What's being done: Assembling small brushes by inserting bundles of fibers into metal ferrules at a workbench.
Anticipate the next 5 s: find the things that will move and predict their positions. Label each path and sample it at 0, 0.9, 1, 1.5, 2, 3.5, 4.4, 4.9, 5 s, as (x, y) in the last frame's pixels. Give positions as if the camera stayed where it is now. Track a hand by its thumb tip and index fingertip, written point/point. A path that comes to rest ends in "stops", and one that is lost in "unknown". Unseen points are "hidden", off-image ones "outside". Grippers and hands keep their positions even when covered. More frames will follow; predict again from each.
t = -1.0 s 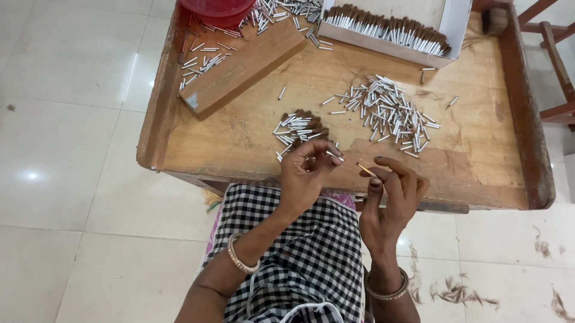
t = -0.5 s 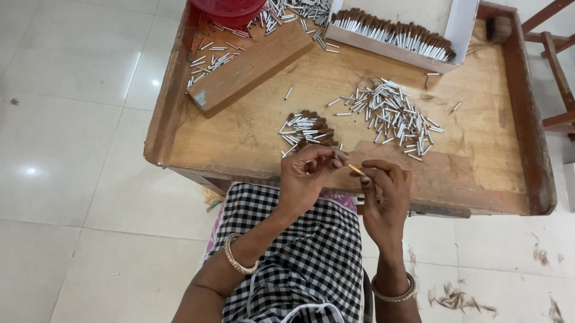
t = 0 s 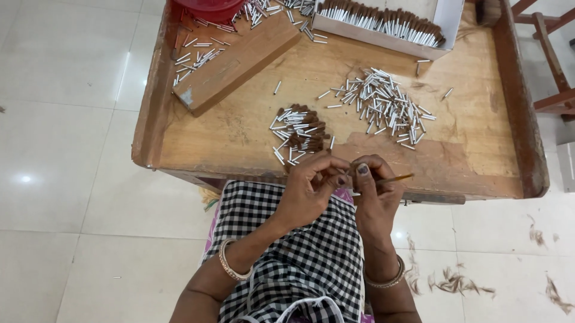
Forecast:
thin yellow-tipped stick tool: (392, 179) (363, 141) (363, 153) (364, 157) (357, 161) (358, 189) (358, 140) (356, 133) (355, 132)
metal ferrule with brown bristles: hidden hidden hidden (341, 143) (340, 150) (329, 160) hidden hidden hidden
left hand: (341, 179)/(349, 169) (350, 151)/(349, 140) (347, 153)/(359, 138) (342, 145)/(343, 139) (343, 150)/(343, 147) (332, 159)/(333, 152) (298, 127)/(303, 121) (272, 160)/(286, 149) (275, 159)/(285, 150)
right hand: (362, 167)/(356, 166) (379, 146)/(373, 135) (381, 152)/(372, 142) (376, 162)/(371, 158) (362, 167)/(357, 162) (349, 170)/(347, 177) (345, 145)/(355, 144) (347, 142)/(356, 140) (350, 141)/(358, 138)

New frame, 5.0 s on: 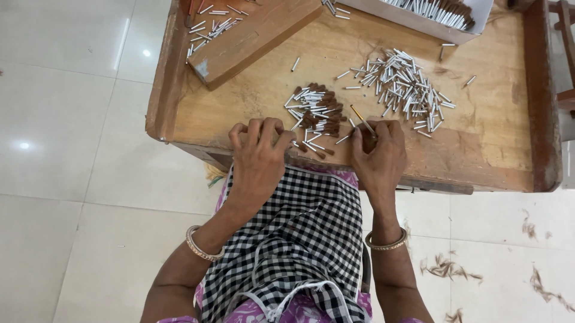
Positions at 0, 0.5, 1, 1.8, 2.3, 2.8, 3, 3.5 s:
thin yellow-tipped stick tool: (363, 120) (353, 134) (369, 148) (355, 147) (346, 153) (357, 138) (348, 132) (332, 113)
left hand: (278, 144)/(289, 136) (316, 160)/(320, 156) (302, 140)/(299, 130) (306, 138)/(300, 116) (280, 138)/(283, 125) (327, 151)/(321, 143) (317, 144)/(307, 135) (304, 137)/(294, 131)
right hand: (358, 130)/(366, 127) (368, 142)/(351, 124) (396, 148)/(384, 140) (358, 157)/(357, 148) (348, 157)/(346, 150) (360, 140)/(355, 132) (351, 134)/(345, 114) (332, 115)/(324, 105)

